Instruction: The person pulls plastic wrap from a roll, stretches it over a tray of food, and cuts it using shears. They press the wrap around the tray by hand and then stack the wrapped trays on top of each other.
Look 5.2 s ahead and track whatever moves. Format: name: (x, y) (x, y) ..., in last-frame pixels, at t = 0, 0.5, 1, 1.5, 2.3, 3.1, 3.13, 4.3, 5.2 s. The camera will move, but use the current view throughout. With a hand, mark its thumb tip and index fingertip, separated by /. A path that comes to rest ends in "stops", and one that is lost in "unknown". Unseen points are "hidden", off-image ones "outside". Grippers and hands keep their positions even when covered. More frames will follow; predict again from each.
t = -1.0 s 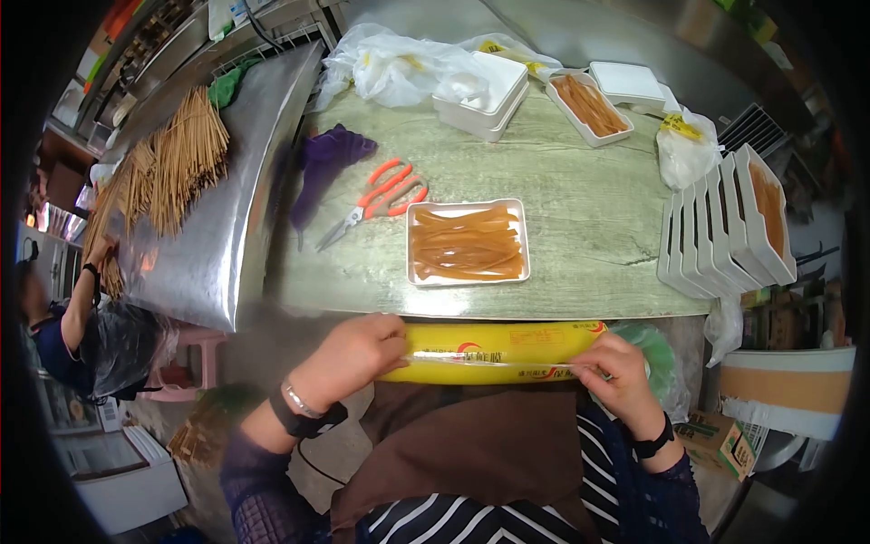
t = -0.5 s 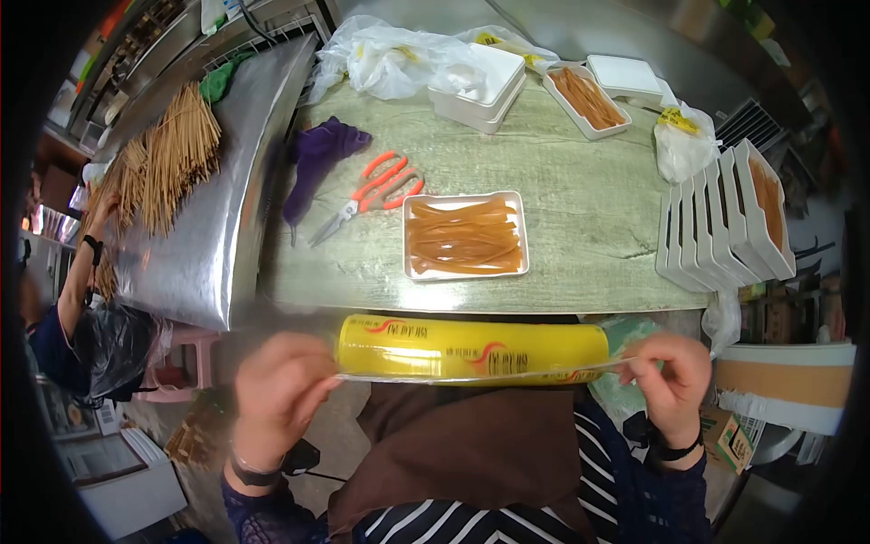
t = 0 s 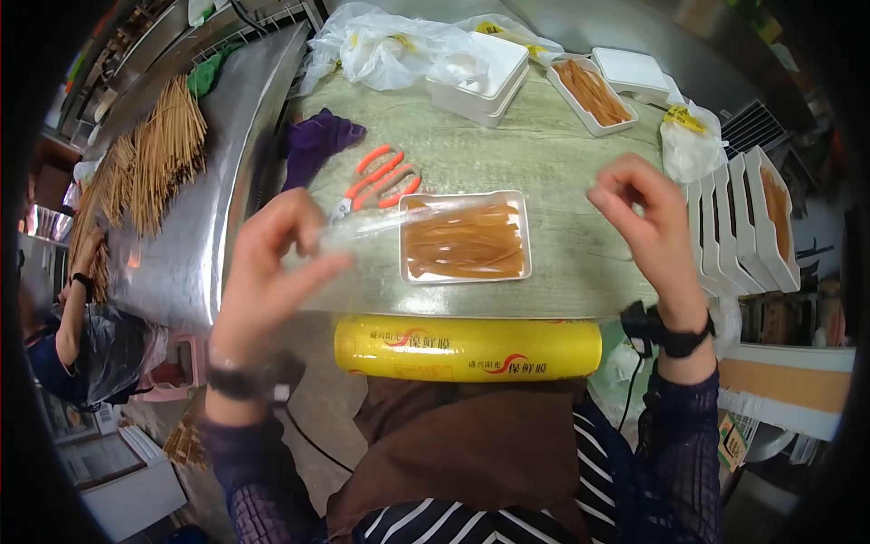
white tray of brown food strips: (465, 237) (470, 266) (479, 294) (479, 289) (474, 335) (479, 392) (480, 391) (480, 378) (475, 377)
yellow plastic wrap roll: (468, 348) (480, 378) stops
clear plastic wrap sheet: (465, 238) (466, 241) (480, 275) (480, 280) (477, 331) (487, 395) (489, 394) (525, 356) (526, 356)
left hand: (337, 246)/(309, 250) (395, 198)/(387, 213) (412, 222)/(416, 226) (411, 253)/(423, 268) (375, 310)/(403, 307) (470, 340)/(480, 328) (471, 339)/(481, 329) (460, 341)/(467, 318) (452, 338)/(460, 316)
right hand: (596, 197)/(605, 195) (534, 176)/(533, 184) (535, 224)/(531, 224) (547, 258)/(537, 264) (559, 253)/(531, 293) (546, 325)/(527, 355) (550, 327)/(531, 358) (582, 310)/(562, 331) (596, 280)/(581, 294)

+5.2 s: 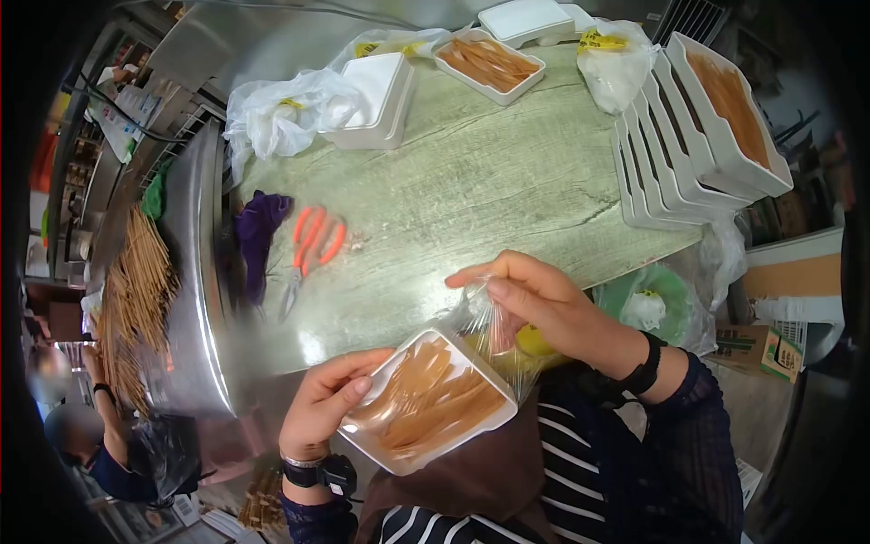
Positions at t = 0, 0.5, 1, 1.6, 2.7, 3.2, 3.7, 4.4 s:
white tray of brown food strips: (427, 401) (434, 403) (419, 415) (425, 416) (410, 395) (414, 396) (416, 389) (395, 407)
clear plastic wrap sheet: (443, 381) (434, 400) (419, 415) (425, 416) (376, 409) (382, 401) (373, 402) (395, 407)
left hand: (372, 380)/(386, 354) (379, 384)/(395, 359) (376, 384)/(422, 326) (392, 376)/(409, 329) (333, 404)/(311, 398) (306, 369)/(312, 358) (294, 389)/(304, 391) (356, 361)/(366, 363)
right hand: (494, 286)/(485, 304) (438, 304)/(443, 311) (415, 399)/(396, 387) (418, 330)/(417, 323) (396, 331)/(407, 333) (407, 339)/(408, 337) (411, 331)/(415, 330) (404, 353)/(403, 345)

